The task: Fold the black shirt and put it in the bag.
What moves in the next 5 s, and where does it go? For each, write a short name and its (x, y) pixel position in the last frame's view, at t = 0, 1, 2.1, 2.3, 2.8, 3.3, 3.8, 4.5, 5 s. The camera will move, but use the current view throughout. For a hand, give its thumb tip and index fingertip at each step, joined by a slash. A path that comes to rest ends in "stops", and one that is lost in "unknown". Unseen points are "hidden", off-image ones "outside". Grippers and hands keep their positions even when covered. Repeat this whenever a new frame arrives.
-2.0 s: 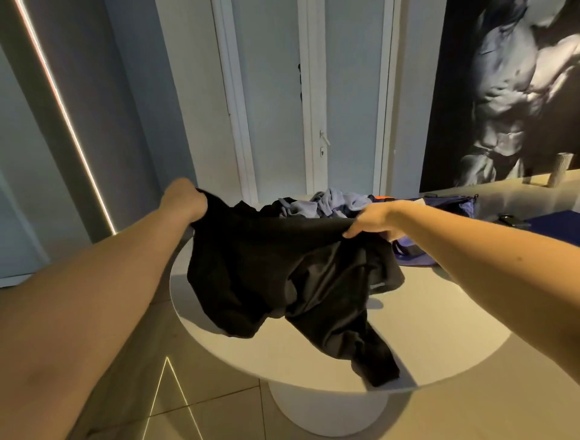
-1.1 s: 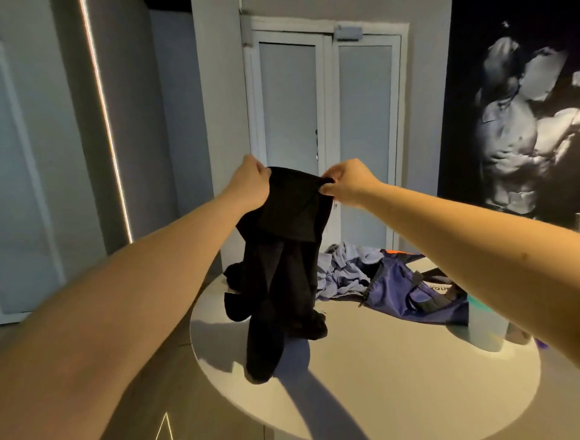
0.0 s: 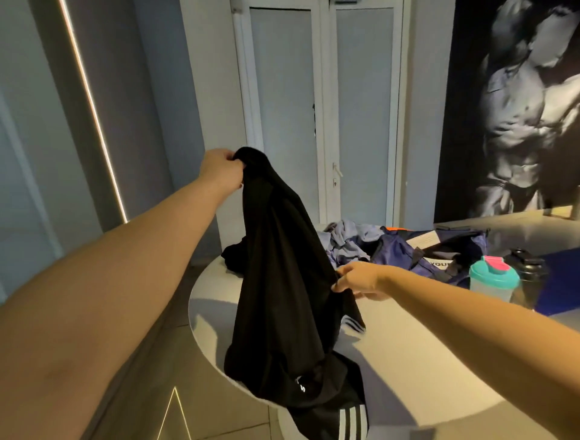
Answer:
black sports T-shirt: (288, 299) (281, 306) (306, 272) (312, 264) (311, 242) (316, 238) (309, 255) (314, 271) (313, 313)
left hand: (239, 165)/(245, 168) (283, 156)/(281, 168) (298, 230)/(288, 214) (285, 235)/(284, 235) (221, 91)/(209, 97) (182, 64)/(189, 64) (177, 27)/(178, 47) (211, 110)/(212, 108) (264, 236)/(264, 237)
right hand: (334, 292)/(333, 288) (330, 275)/(316, 252) (311, 145)/(301, 152) (326, 117)/(314, 126) (391, 48)/(388, 42) (416, 48)/(407, 50) (426, 30)/(434, 54) (402, 72)/(396, 80) (354, 233)/(354, 235)

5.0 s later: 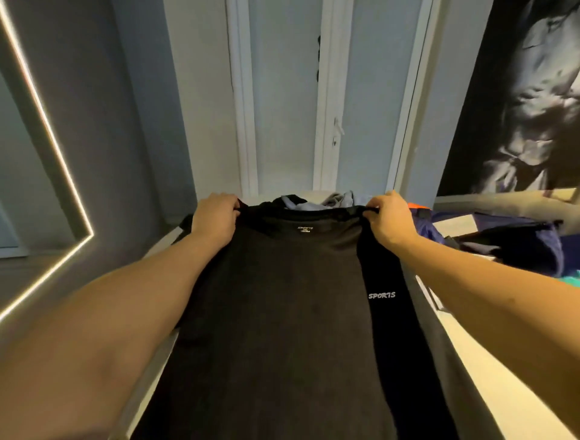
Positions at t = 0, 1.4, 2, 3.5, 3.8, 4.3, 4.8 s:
black sports T-shirt: (299, 327) (302, 397) (318, 415) outside outside outside (255, 409)
left hand: (235, 208)/(235, 209) outside outside outside outside outside outside
right hand: (369, 214)/(368, 217) outside/(478, 432) outside outside outside outside outside

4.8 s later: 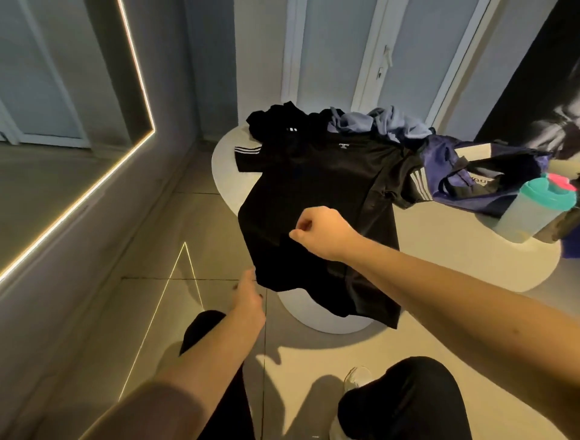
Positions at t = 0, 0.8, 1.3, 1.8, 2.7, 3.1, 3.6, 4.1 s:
black sports T-shirt: (322, 201) (318, 234) (334, 220) (340, 223) (336, 200) stops
left hand: (259, 261)/(260, 271) (240, 255)/(234, 249) (324, 291)/(332, 275) (297, 198)/(295, 202) (309, 115)/(304, 121) (348, 106)/(352, 116) (318, 142)/(309, 149) (314, 129)/(305, 133)
right hand: (291, 232)/(297, 232) (257, 197)/(262, 200) (340, 225)/(344, 226) (336, 193)/(340, 197) (323, 103)/(304, 122) (371, 109)/(352, 127) (376, 143)/(371, 140) (371, 141)/(368, 140)

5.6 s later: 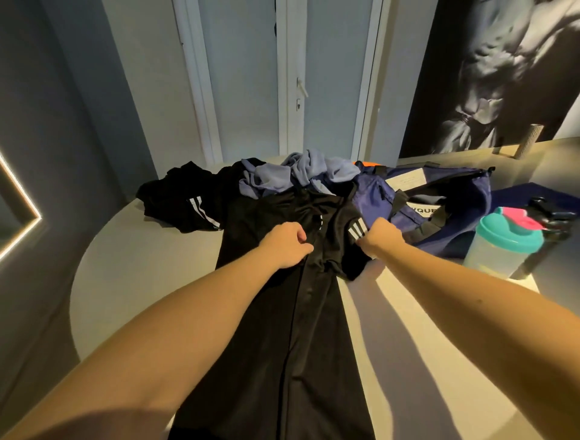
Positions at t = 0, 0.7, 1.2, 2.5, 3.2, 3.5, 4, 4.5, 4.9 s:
black sports T-shirt: (290, 304) (278, 295) (279, 295) (272, 393) (275, 415) outside (276, 388) (278, 309) (274, 307)
left hand: (311, 247)/(306, 242) (274, 188)/(272, 205) (255, 236)/(241, 218) outside outside outside (172, 358)/(191, 365) (221, 265)/(234, 272) (222, 279)/(208, 275)
right hand: (360, 246)/(374, 239) (280, 185)/(281, 183) (288, 224)/(290, 206) outside outside outside (377, 345)/(373, 370) (332, 266)/(324, 277) (332, 287)/(343, 270)

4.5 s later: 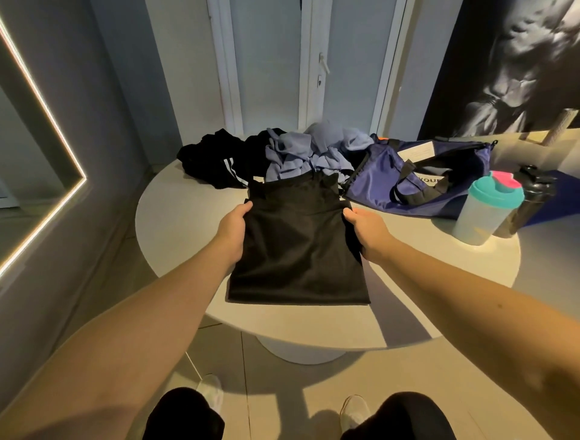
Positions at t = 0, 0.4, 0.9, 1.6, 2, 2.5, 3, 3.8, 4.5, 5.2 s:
black sports T-shirt: (297, 243) (293, 245) (290, 246) (290, 272) (290, 276) (287, 260) (288, 296) (292, 280) (285, 279) (269, 275)
left hand: (255, 205)/(264, 213) (253, 219)/(241, 217) (282, 283)/(275, 254) (252, 209)/(239, 207) (259, 198)/(241, 191) (239, 208)/(241, 190) (219, 313)/(225, 312) (252, 299)/(257, 295) (309, 356)/(326, 315) (312, 311)/(310, 304)
right hand: (342, 212)/(335, 221) (341, 232)/(351, 220) (299, 276)/(307, 251) (325, 208)/(333, 207) (307, 204)/(320, 200) (328, 213)/(326, 198) (353, 308)/(348, 306) (304, 349)/(302, 307) (357, 261)/(370, 265) (336, 273)/(335, 280)

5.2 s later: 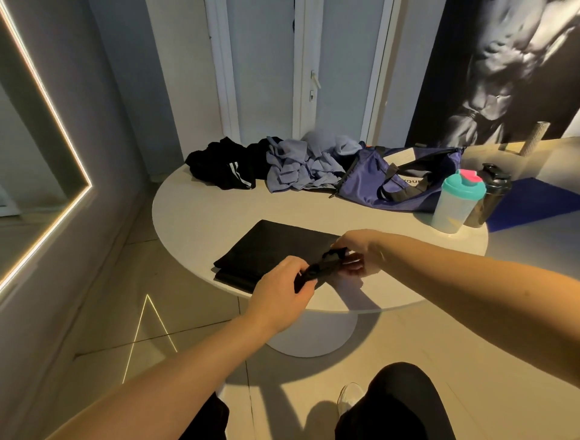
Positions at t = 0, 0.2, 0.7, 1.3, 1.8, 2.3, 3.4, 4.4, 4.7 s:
black sports T-shirt: (276, 252) (261, 242) (235, 243) (301, 262) (293, 272) (295, 258) (308, 274) (368, 246) (374, 223)
left hand: (313, 276)/(311, 272) (288, 244)/(284, 246) (268, 247)/(261, 251) (303, 306)/(308, 300) (256, 323)/(266, 297) (262, 257)/(264, 252) (294, 280)/(276, 276) (366, 204)/(363, 206) (373, 174)/(375, 185)
right hand: (332, 251)/(331, 258) (304, 216)/(307, 219) (285, 211)/(288, 211) (344, 243)/(341, 232) (354, 303)/(320, 277) (332, 270)/(329, 272) (313, 242)/(329, 248) (367, 188)/(356, 206) (372, 203)/(380, 198)

